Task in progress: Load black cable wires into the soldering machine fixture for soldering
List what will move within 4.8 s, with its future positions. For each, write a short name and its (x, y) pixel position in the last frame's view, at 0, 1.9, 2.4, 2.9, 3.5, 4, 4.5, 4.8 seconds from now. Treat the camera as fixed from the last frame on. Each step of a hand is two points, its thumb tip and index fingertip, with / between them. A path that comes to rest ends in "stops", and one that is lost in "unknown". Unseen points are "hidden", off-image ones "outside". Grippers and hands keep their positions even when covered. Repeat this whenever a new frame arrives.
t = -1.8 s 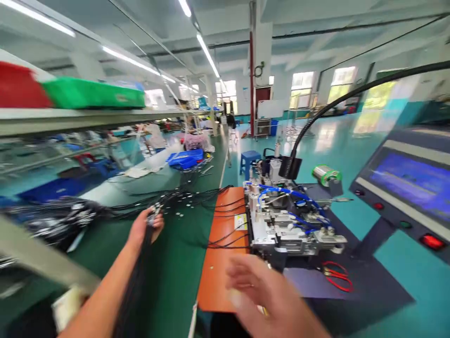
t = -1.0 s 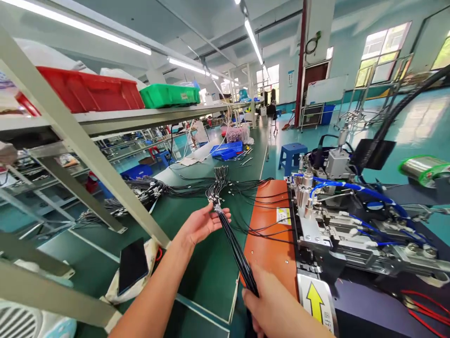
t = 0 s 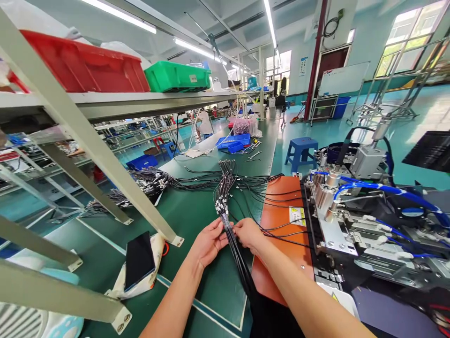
bundle of black cables: (232, 239) hidden hidden (228, 224) (238, 206) (236, 215) (234, 226) (236, 229)

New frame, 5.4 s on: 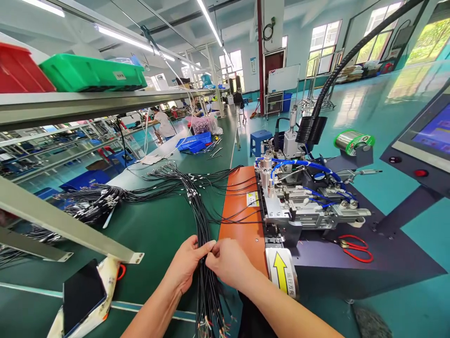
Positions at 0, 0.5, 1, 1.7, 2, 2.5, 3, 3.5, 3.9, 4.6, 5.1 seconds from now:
bundle of black cables: (202, 228) (203, 227) (204, 227) (211, 209) stops
single black cable with colored wire ends: hidden hidden hidden (230, 221) (240, 217) (236, 221) stops
left hand: (217, 243)/(207, 245) (214, 244)/(206, 243) (218, 239)/(216, 243) (261, 251)/(272, 242) (273, 246)/(275, 246) (273, 241)/(274, 246) (273, 242)/(275, 247) (272, 242)/(271, 250) (270, 238)/(274, 242) (266, 239)/(271, 245) (270, 242)/(276, 245)
right hand: (209, 257)/(218, 266) (205, 250)/(210, 252) (216, 243)/(219, 243) (264, 253)/(258, 248) (278, 250)/(276, 241) (290, 248)/(294, 238) (290, 245)/(286, 239) (287, 246)/(282, 239) (302, 244)/(294, 235) (290, 242)/(276, 236) (288, 241)/(289, 249)

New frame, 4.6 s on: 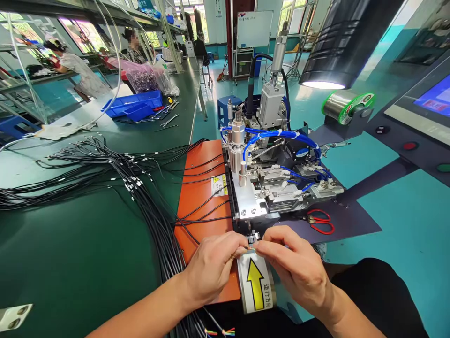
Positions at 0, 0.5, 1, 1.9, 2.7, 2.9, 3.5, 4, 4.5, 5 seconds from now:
left hand: (238, 251)/(244, 257) (244, 259)/(252, 260) (241, 254)/(247, 258) (243, 251)/(246, 253) (243, 253)/(247, 255) (244, 253)/(248, 255) (243, 248)/(249, 245) (240, 244)/(251, 241) stops
right hand: (270, 253)/(253, 251) (268, 252)/(269, 265) (279, 232)/(284, 249) (260, 236)/(260, 253) (259, 236)/(259, 251) (260, 237)/(259, 251) (265, 232)/(262, 245) (263, 229)/(260, 240) stops

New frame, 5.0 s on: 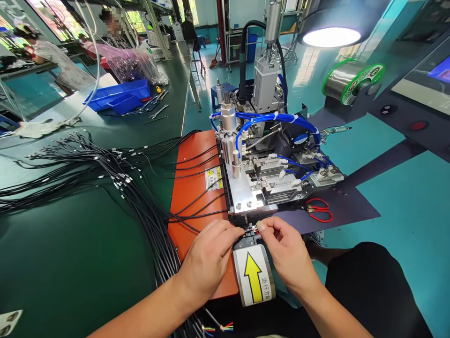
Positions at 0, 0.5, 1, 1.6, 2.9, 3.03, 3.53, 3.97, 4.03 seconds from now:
right hand: (260, 222)/(257, 232) (260, 222)/(257, 232) (260, 223)/(257, 233) (260, 223)/(258, 234) (264, 223)/(263, 231) (263, 231)/(262, 240) (261, 228)/(261, 238) (259, 223)/(259, 233) (258, 223)/(258, 233)

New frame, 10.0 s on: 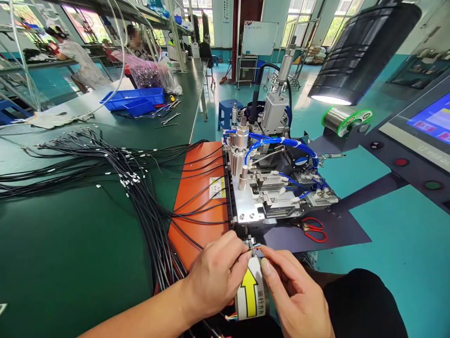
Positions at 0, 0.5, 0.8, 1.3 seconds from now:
left hand: (246, 254)/(247, 263) (246, 252)/(246, 262) (246, 252)/(247, 260) (250, 265)/(252, 267)
right hand: (266, 268)/(258, 251) (263, 271)/(257, 250) (269, 266)/(263, 247) (262, 251)/(269, 267)

